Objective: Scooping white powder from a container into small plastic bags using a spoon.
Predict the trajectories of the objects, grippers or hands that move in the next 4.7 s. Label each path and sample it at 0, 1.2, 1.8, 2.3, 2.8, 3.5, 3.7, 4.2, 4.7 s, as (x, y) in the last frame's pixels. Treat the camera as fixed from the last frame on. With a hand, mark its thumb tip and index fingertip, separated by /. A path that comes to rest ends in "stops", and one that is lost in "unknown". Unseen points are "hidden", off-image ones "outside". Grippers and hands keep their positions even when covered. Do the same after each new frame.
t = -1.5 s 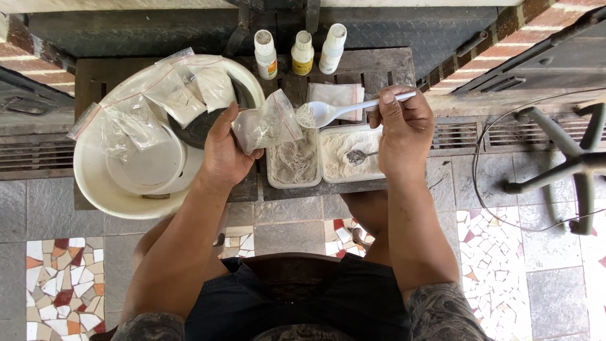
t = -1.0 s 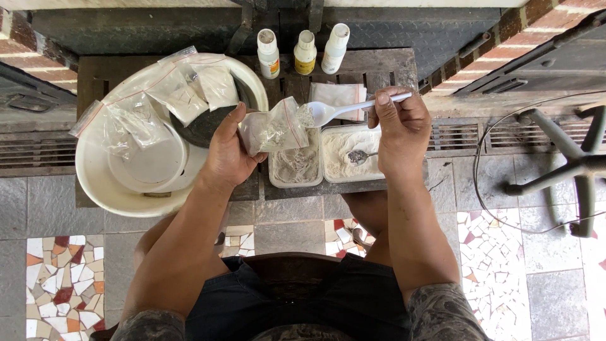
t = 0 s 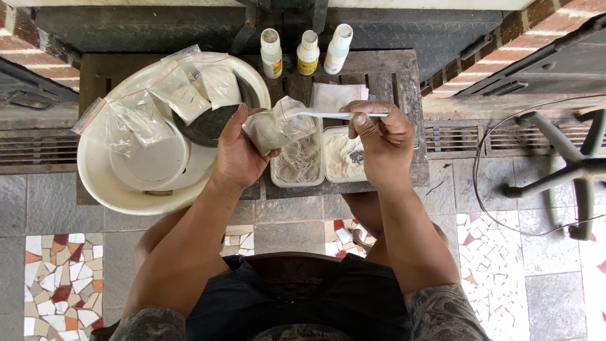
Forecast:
small clear zip bag of powder: (278, 128) (281, 129) (285, 131) (297, 132) (296, 144) (299, 141) (294, 130) (298, 131) (290, 123)
left hand: (242, 105)/(264, 113) (247, 107)/(268, 116) (250, 110)/(272, 116) (276, 125)/(288, 121) (301, 168)/(307, 153) (300, 168)/(304, 151) (279, 130)/(289, 118) (295, 155)/(297, 126) (269, 121)/(282, 110)
right hand: (358, 114)/(355, 112) (307, 142)/(310, 120) (303, 139)/(312, 135) (314, 132)/(320, 131) (303, 140)/(308, 144) (314, 135)/(316, 138) (321, 130)/(329, 132) (322, 123)/(327, 130) (324, 123)/(330, 130)

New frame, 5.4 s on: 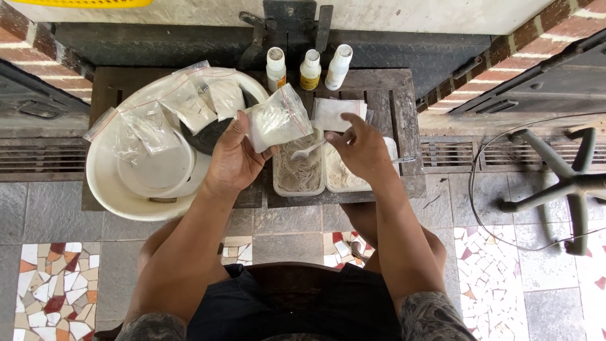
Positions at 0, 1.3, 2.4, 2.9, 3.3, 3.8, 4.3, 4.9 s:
small clear zip bag of powder: (276, 120) (265, 122) (269, 126) (276, 135) (281, 133) (281, 132) (262, 125) (263, 124)
white plastic spoon: (315, 147) (322, 137) (362, 118) (353, 120) (340, 126) (342, 125) (324, 132) (322, 136)
left hand: (242, 109)/(263, 107) (233, 109)/(253, 114) (238, 111)/(253, 118) (249, 118)/(262, 124) (251, 116)/(265, 122) (250, 112)/(268, 122) (231, 106)/(251, 117) (230, 107)/(248, 116)
right hand: (326, 135)/(342, 119) (316, 138)/(319, 134) (401, 105)/(396, 114) (386, 109)/(382, 118) (357, 126)/(359, 130) (371, 125)/(368, 128) (340, 128)/(336, 131) (319, 136)/(322, 134)

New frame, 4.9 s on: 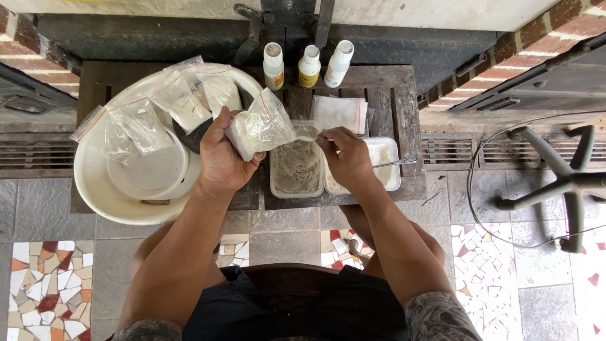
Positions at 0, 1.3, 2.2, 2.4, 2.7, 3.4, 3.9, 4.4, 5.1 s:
small clear zip bag of powder: (259, 125) (259, 123) (260, 125) (259, 124) (263, 128) (275, 138) (281, 142) (278, 140) (275, 135)
white plastic spoon: (321, 137) (321, 135) (323, 130) (335, 126) (363, 121) (354, 125) (340, 128) (344, 128) (325, 144)
left hand: (225, 107)/(244, 117) (221, 108)/(239, 115) (221, 109)/(241, 116) (223, 109)/(240, 115) (233, 112)/(249, 119) (248, 120)/(262, 125) (247, 120)/(273, 128) (249, 121)/(273, 126) (242, 120)/(265, 123)
right hand: (318, 137)/(321, 135) (323, 134)/(328, 133) (334, 126)/(336, 128) (357, 118)/(350, 125) (410, 113)/(395, 121) (386, 121)/(378, 130) (360, 135)/(357, 133) (384, 135)/(375, 135) (326, 135)/(339, 112)

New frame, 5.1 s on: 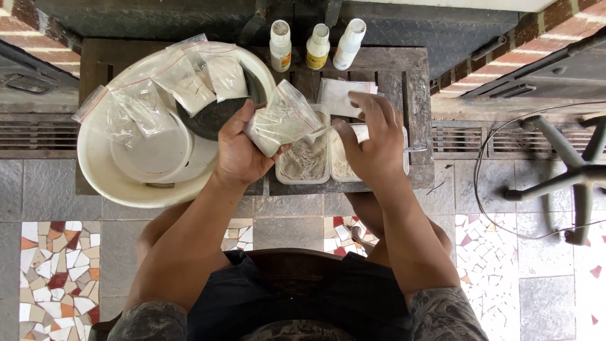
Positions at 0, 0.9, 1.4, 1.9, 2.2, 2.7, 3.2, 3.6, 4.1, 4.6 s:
small clear zip bag of powder: (282, 118) (314, 133) (315, 140) (310, 144) (309, 145) (306, 130) (302, 122) (304, 122) (304, 120) (277, 108)
left hand: (248, 102)/(272, 106) (309, 161)/(317, 132) (310, 153)/(314, 145) (318, 172)/(325, 148) (318, 173)/(325, 152) (316, 163)/(317, 144) (312, 149)/(313, 135) (306, 130)/(317, 135) (314, 148)/(316, 133) (292, 131)/(289, 118)
right hand: (335, 120)/(350, 95) (339, 129)/(345, 127) (333, 138)/(335, 140) (329, 142)/(330, 146) (324, 147)/(326, 150) (325, 139)/(335, 115) (319, 134)/(329, 136) (319, 136)/(329, 134) (316, 138)/(327, 135) (328, 129)/(350, 104)

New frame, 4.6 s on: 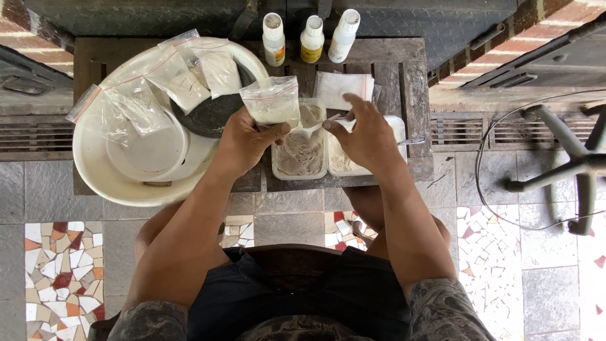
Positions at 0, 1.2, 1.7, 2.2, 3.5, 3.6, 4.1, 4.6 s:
small clear zip bag of powder: (272, 103) (268, 101) (265, 97) (270, 103) (299, 134) (298, 133) (298, 131) (297, 128)
white plastic spoon: (320, 124) (320, 108) (319, 108) (353, 94) (349, 97) (345, 97) (323, 99) (318, 104)
left hand: (287, 126)/(284, 113) (277, 117)/(269, 105) (277, 112)/(265, 100) (275, 118)/(264, 106) (297, 157)/(299, 135) (296, 158)/(299, 136) (292, 156)/(294, 134) (293, 152)/(292, 130)
right hand: (324, 124)/(345, 98) (329, 114)/(324, 111) (329, 112)/(325, 111) (388, 94)/(372, 100) (388, 104)/(372, 109) (383, 105)/(370, 111) (366, 116)/(354, 118) (362, 118)/(350, 119)

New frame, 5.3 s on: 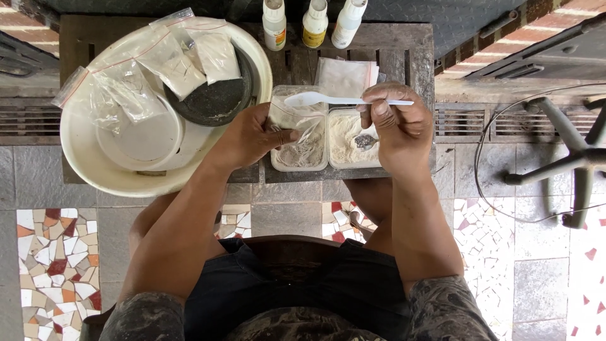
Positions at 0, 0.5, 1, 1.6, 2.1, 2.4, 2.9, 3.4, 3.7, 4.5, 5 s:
small clear zip bag of powder: (294, 113) (286, 105) (273, 92) (262, 84) (263, 83) (287, 103) (297, 116) (298, 117) (298, 118) (286, 104) (289, 103)
white plastic spoon: (347, 100) (369, 82) (357, 91) (318, 101) (352, 91) (378, 94) (366, 96) (360, 99) (353, 108) (370, 84) (325, 113)
left hand: (292, 135)/(289, 120) (287, 124)/(283, 107) (283, 109)/(277, 98) (275, 97)/(267, 87) (276, 98)/(266, 90) (286, 124)/(277, 113) (297, 144)/(295, 121) (294, 145)/(293, 125) (293, 143)/(293, 124) (292, 125)/(290, 107) (297, 125)/(292, 114)
right hand: (380, 103)/(365, 104) (410, 88)/(395, 86) (384, 85)/(374, 84) (327, 102)/(324, 99) (376, 82)/(365, 86) (426, 87)/(410, 91) (404, 91)/(390, 95) (391, 96)/(379, 101) (379, 104)/(367, 108) (404, 79)/(387, 81) (336, 101)/(354, 69)

